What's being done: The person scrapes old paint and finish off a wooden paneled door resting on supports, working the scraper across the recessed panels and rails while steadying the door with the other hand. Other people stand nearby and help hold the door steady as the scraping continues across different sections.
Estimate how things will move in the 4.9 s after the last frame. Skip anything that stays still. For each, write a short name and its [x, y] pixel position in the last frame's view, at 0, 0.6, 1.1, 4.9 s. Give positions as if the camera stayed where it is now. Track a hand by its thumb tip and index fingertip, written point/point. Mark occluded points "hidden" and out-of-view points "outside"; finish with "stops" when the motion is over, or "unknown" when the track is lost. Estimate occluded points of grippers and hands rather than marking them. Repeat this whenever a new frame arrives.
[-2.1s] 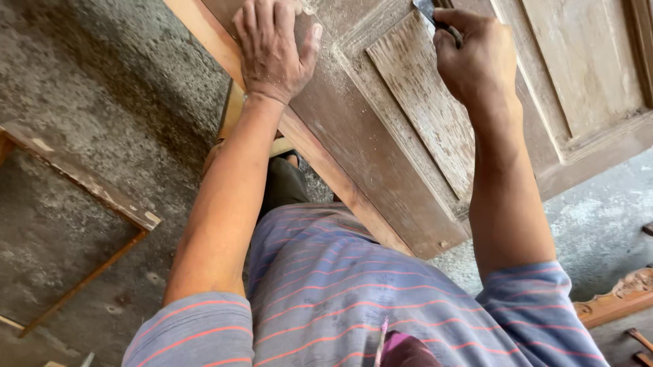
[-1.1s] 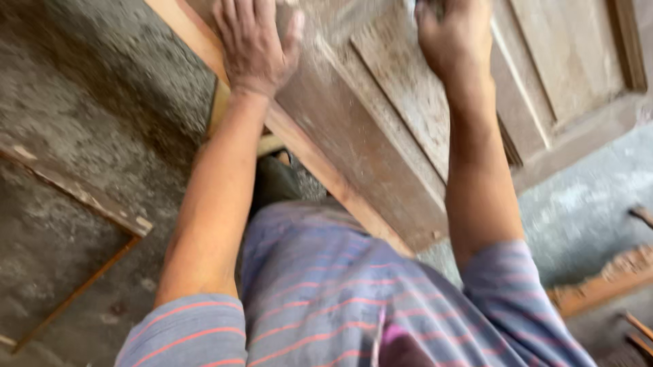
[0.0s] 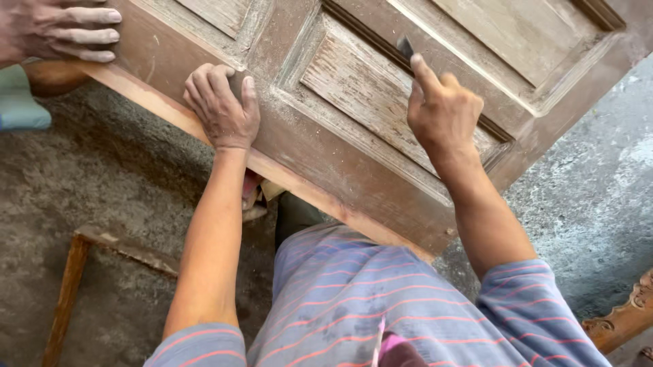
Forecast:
wooden-handled metal scraper (chisel): [417, 69] [413, 158] [410, 214] [365, 79]
left hand: [249, 79]/[230, 76] [244, 61]/[225, 58] [313, 162]/[291, 129] [386, 84]/[384, 96]
right hand: [415, 84]/[416, 60] [408, 165]/[415, 139] [402, 225]/[415, 201] unknown

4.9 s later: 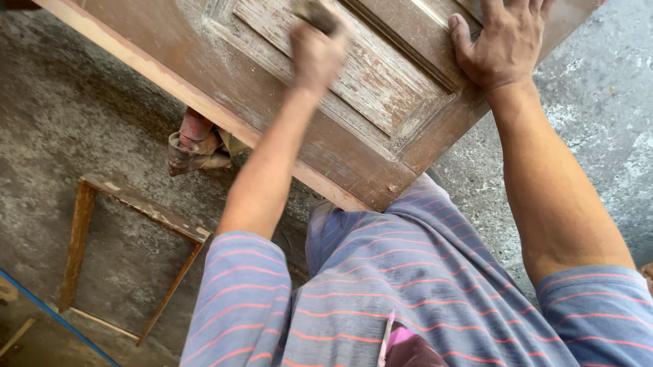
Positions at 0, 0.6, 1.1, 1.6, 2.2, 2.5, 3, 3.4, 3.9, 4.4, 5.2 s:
wooden-handled metal scraper (chisel): [319, 18] [359, 68] [367, 67] [284, 70] [255, 87] [232, 62] [239, 63] outside [321, 18] [292, 8] [322, 21]
left hand: [343, 26]/[340, 40] [363, 55]/[356, 65] [382, 69]/[378, 77] [312, 64]/[310, 63] [286, 102]/[277, 88] [249, 75]/[247, 67] [247, 70]/[250, 53] outside outside stops

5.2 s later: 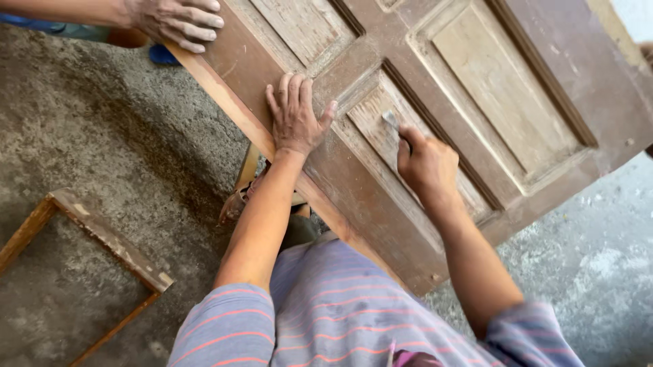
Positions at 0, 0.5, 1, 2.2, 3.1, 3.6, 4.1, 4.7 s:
wooden-handled metal scraper (chisel): [404, 137] [395, 113] [399, 116] [387, 115] [374, 123] [379, 148] stops
right hand: [397, 134]/[396, 124] [398, 125]/[397, 116] [401, 121]/[403, 112] [392, 129]/[392, 118] [380, 133]/[379, 123] [377, 147]/[374, 136] [375, 150]/[372, 138] [373, 154]/[371, 139]

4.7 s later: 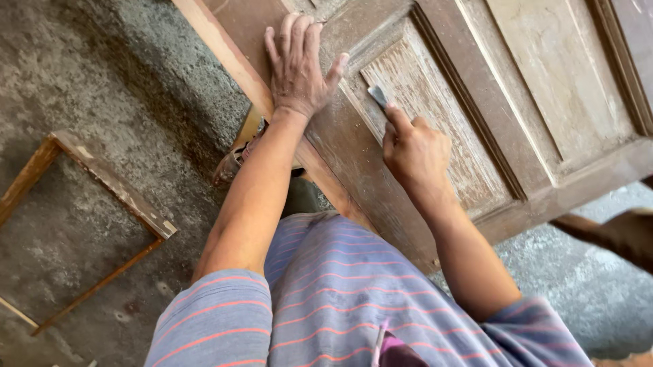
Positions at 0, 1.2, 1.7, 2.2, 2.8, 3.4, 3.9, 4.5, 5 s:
wooden-handled metal scraper (chisel): [390, 115] [395, 110] [393, 101] [391, 93] [397, 98] [399, 88] [423, 103] [438, 113] [430, 158]
left hand: [343, 55]/[317, 27] [343, 54]/[316, 25] [343, 53]/[316, 24] [342, 53]/[316, 25] [342, 52]/[317, 25] [344, 53]/[316, 23] [341, 51]/[316, 26] [351, 44]/[323, 14] [363, 185]/[358, 156]
right hand: [385, 120]/[385, 102] [392, 112]/[392, 99] [392, 104]/[392, 91] [392, 105]/[393, 93] [398, 107]/[400, 93] [399, 96]/[401, 85] [418, 113]/[424, 91] [435, 123]/[450, 100] [421, 165]/[438, 155]

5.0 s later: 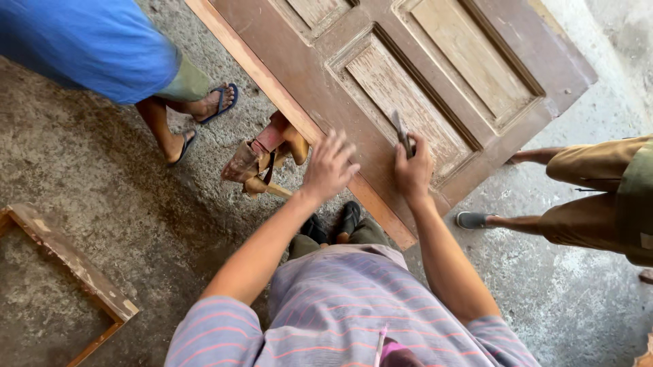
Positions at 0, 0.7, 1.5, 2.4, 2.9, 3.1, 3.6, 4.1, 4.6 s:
wooden-handled metal scraper (chisel): [404, 139] [424, 181] [387, 126] [352, 62] [361, 61] [366, 69] [363, 69] [361, 78] [361, 70]
left hand: [357, 164]/[349, 142] [414, 185]/[418, 174] [404, 133]/[394, 131] [374, 74]/[367, 75] [378, 74]/[371, 71] [378, 75]/[374, 76] [379, 76]/[372, 78] [376, 86]/[370, 86] [377, 81]/[372, 80]
right hand: [399, 145]/[409, 135] [427, 188]/[424, 180] [452, 100]/[456, 77] [456, 102]/[459, 81] [457, 101]/[460, 79] [458, 103]/[461, 81] [457, 103]/[460, 80] [457, 98]/[460, 74] [457, 97]/[460, 74]

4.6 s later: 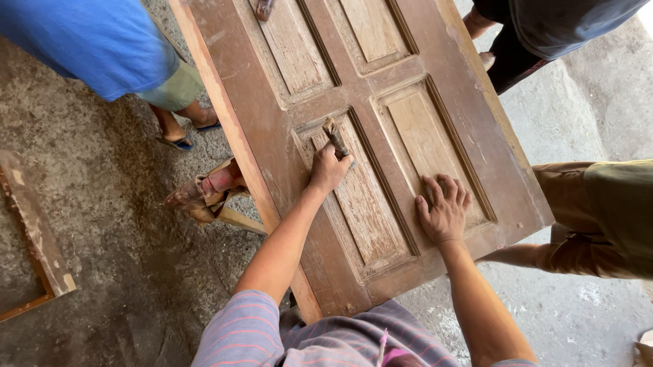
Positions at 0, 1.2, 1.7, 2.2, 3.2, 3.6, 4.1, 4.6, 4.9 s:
wooden-handled metal scraper (chisel): [338, 143] [341, 153] [334, 142] [333, 142] [340, 136] [341, 138] [343, 132] [337, 127] [348, 139]
left hand: [349, 157]/[346, 154] [354, 162]/[345, 164] [348, 162]/[344, 165] [342, 151]/[337, 153] [348, 144]/[343, 149] [352, 153]/[342, 153] [348, 138]/[341, 140] [352, 142]/[346, 145] [358, 157]/[355, 160]

